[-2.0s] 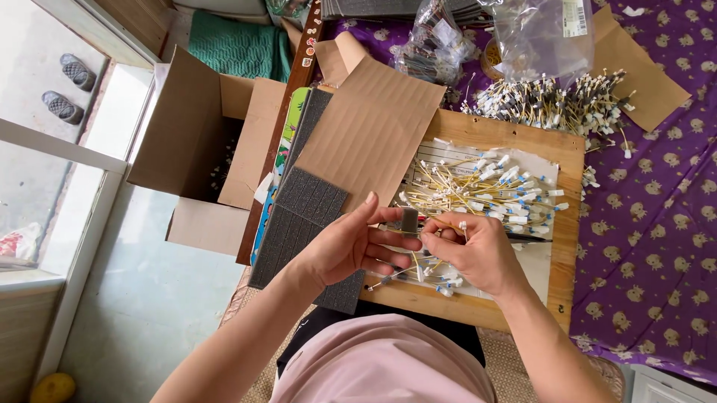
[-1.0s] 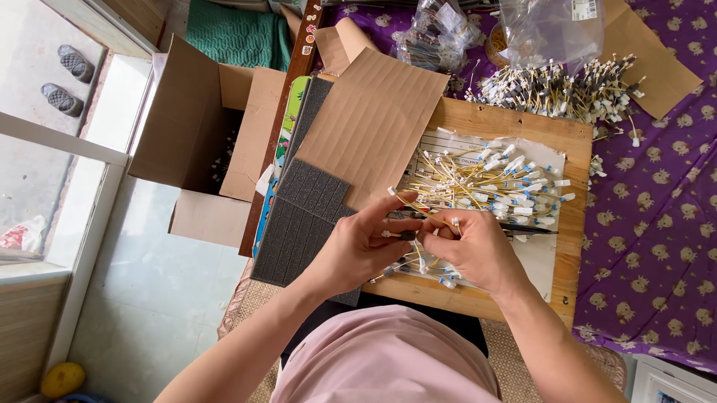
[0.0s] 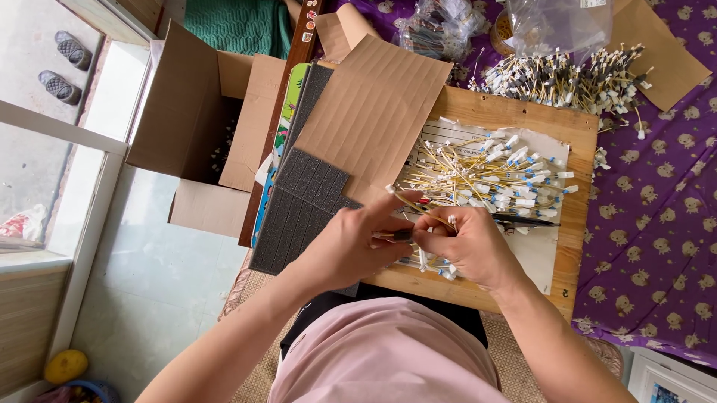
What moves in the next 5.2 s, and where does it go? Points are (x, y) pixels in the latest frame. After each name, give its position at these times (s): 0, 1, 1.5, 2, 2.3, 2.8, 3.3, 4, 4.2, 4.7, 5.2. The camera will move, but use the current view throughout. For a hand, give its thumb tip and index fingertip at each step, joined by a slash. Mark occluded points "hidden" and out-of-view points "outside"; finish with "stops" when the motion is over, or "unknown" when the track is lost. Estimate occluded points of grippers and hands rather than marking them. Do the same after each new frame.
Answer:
yellow wire harness with white connectors: (426, 213) (428, 205) (426, 206) (433, 210) (434, 213) (434, 213) (434, 214) (439, 203) (439, 211) (442, 212) (432, 216)
small gray foam pad: hidden hidden hidden hidden (339, 188) (337, 179) (408, 215) (413, 205) (412, 199) (413, 220) (408, 210)
left hand: (411, 253)/(423, 194) (386, 232)/(389, 229) (319, 191)/(339, 175) (329, 196)/(343, 179) (329, 197)/(343, 182) (339, 196)/(335, 176) (405, 217)/(402, 219) (404, 212)/(412, 242) (372, 182)/(417, 214) (410, 220)/(419, 208) (413, 221)/(410, 198)
right hand: (411, 236)/(413, 235) (435, 216)/(423, 208) (433, 215)/(432, 229) (446, 218)/(444, 236) (447, 218)/(437, 225) (450, 220)/(439, 226) (447, 221)/(438, 231) (444, 207)/(436, 197) (445, 216)/(437, 205) (445, 215)/(437, 213) (436, 221)/(433, 212)

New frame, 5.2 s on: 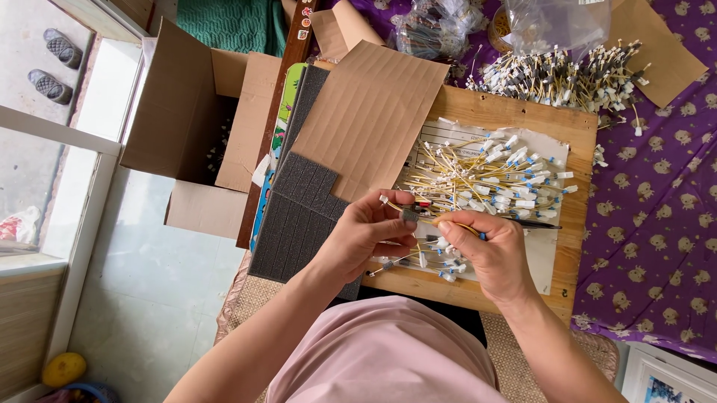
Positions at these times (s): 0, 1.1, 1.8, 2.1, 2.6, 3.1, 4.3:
yellow wire harness with white connectors: (435, 221) (498, 245) (440, 221) (422, 201) (424, 205) (423, 208) (427, 202)
small gray foam pad: hidden hidden hidden hidden hidden (328, 189) (414, 207)
left hand: (415, 226)/(412, 201) (408, 242)/(416, 237) (435, 226)/(435, 217) (399, 200)/(400, 193) (334, 187)/(345, 177) (326, 204)/(324, 183) (407, 208)/(408, 223)
right hand: (438, 226)/(436, 217) (523, 197)/(482, 189) (435, 232)/(416, 217) (418, 206)/(419, 200) (420, 215)/(423, 202) (421, 215)/(420, 206) (426, 207)/(426, 206)

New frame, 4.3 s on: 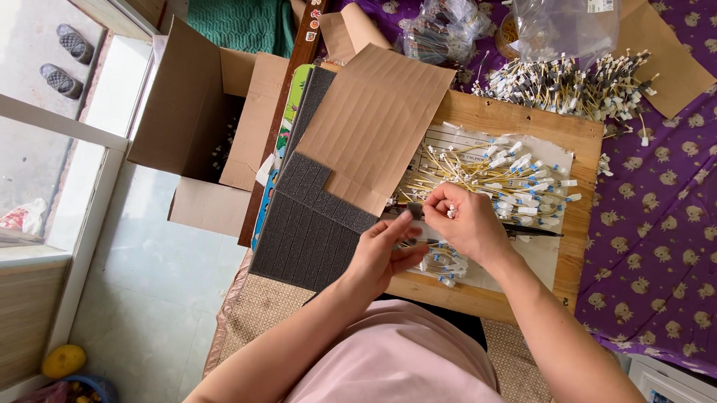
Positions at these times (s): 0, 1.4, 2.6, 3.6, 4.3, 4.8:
yellow wire harness with white connectors: (428, 206) (472, 236) (417, 206) (428, 207) stops
small gray foam pad: hidden hidden hidden (387, 224) (409, 218) (411, 211)
left hand: (408, 211)/(409, 227) (410, 240)/(414, 232) (385, 203)/(384, 205) (384, 224)/(380, 207) (406, 222)/(403, 227) (410, 207)/(401, 213)
right hand: (426, 211)/(426, 210) (462, 201)/(446, 195) (415, 212)/(417, 205) (424, 218)/(421, 209) (423, 218)/(422, 208) (422, 218)/(424, 202)

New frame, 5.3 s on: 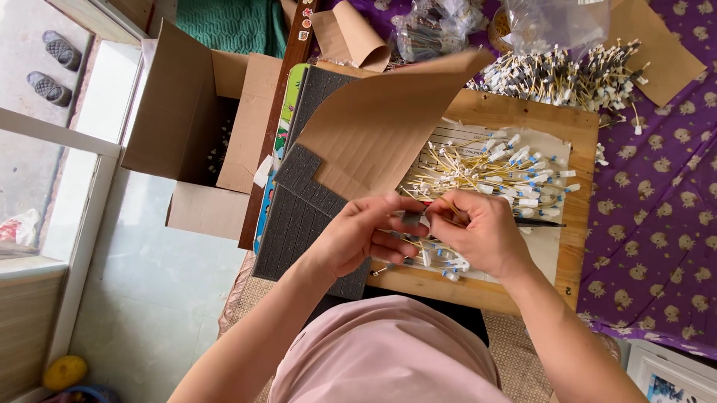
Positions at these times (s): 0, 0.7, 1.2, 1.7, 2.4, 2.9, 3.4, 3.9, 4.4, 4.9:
brown backing sheet with gray foam pads: (365, 134) (365, 134) (365, 134) (374, 127) (377, 127) (374, 119) stops
yellow wire harness with white connectors: (432, 215) (430, 220) (436, 233) (431, 205) (428, 206) (426, 205) (426, 204) (433, 217) (432, 224) (434, 227)
small gray foam pad: (411, 218) (408, 211) (386, 229) hidden hidden hidden hidden hidden hidden hidden
small gray foam pad: hidden hidden hidden hidden (315, 166) (414, 216) (413, 210) (419, 200) (415, 219) (415, 226)
left hand: (397, 194)/(423, 205) (393, 209)/(403, 184) (411, 239)/(410, 213) (304, 178)/(320, 155) (324, 182)/(311, 166) (407, 221)/(403, 223) (411, 206)/(405, 215) (379, 186)/(420, 209) (417, 227)/(412, 211) (406, 226)/(405, 189)
right hand: (429, 216)/(430, 220) (421, 224)/(418, 220) (431, 213)/(416, 227) (427, 204)/(416, 199) (429, 215)/(420, 205) (426, 213)/(415, 203) (426, 214)/(413, 198) (435, 220)/(434, 223) (432, 228)/(425, 228) (427, 231)/(423, 234)

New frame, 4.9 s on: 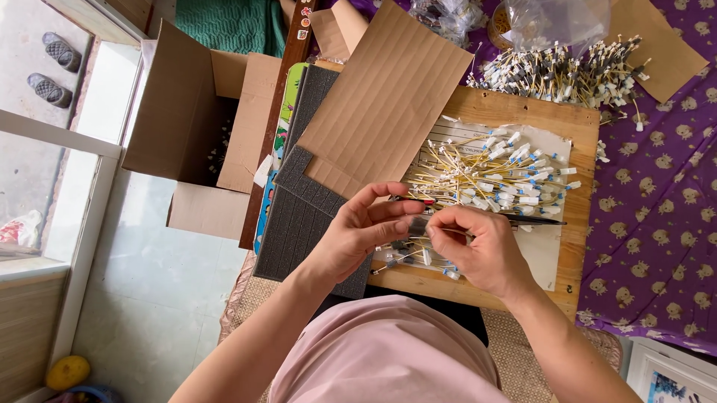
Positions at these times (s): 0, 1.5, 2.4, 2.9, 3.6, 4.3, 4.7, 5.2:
brown backing sheet with gray foam pads: (373, 112) (373, 112) (375, 123) (367, 144) (363, 133) stops
yellow wire harness with white connectors: hidden hidden (453, 180) (431, 190) (424, 203) (426, 205) (427, 203) (431, 217)
small gray foam pad: hidden hidden (302, 168) (298, 177) (307, 168) (412, 213) (416, 208) (418, 205)
left hand: (406, 226)/(405, 188) (418, 242)/(420, 233) (295, 179)/(307, 160) (310, 189)/(295, 174) (308, 184)/(297, 169) (408, 222)/(403, 221) (416, 204)/(405, 215) (375, 188)/(420, 205)
right hand: (428, 231)/(423, 234) (449, 216)/(440, 225) (452, 178)/(454, 188) (434, 190)/(423, 195) (419, 203)/(419, 202) (427, 211)/(421, 206) (428, 212)/(420, 206) (432, 219)/(434, 222)

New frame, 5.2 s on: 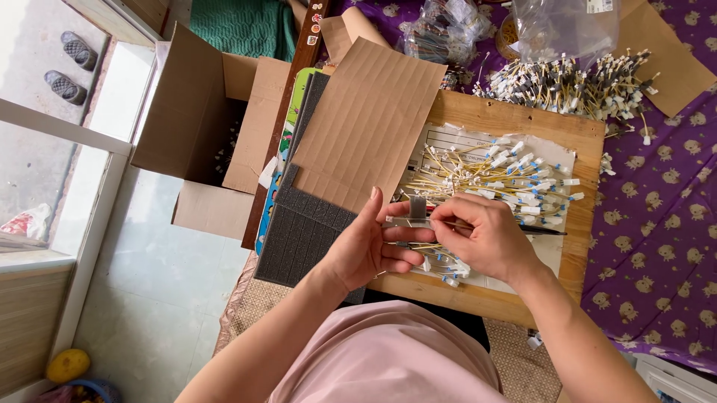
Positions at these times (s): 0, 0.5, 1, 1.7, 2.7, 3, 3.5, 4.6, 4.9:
yellow wire harness with white connectors: (430, 221) (430, 231) (432, 238) (455, 208) (420, 208) (425, 209) (427, 211) (434, 213) (431, 220)
small gray foam pad: (418, 208) (417, 229) hidden hidden hidden hidden hidden hidden hidden
small gray foam pad: hidden hidden hidden (290, 170) (295, 170) (381, 216) (412, 219) (418, 208) (416, 225)
left hand: (376, 190)/(420, 208) (409, 219)/(416, 213) (427, 252)/(427, 225) (288, 188)/(301, 157) (298, 183)/(288, 171) (372, 215)/(369, 200) (408, 226)/(404, 228) (380, 198)/(422, 219) (416, 235)/(414, 210)
right hand: (431, 222)/(433, 226) (434, 232)/(427, 236) (426, 250)/(422, 257) (449, 209)/(457, 214) (419, 213)/(410, 207) (425, 219)/(416, 207) (429, 219)/(419, 211) (433, 214)/(430, 221) (429, 223)/(427, 227)

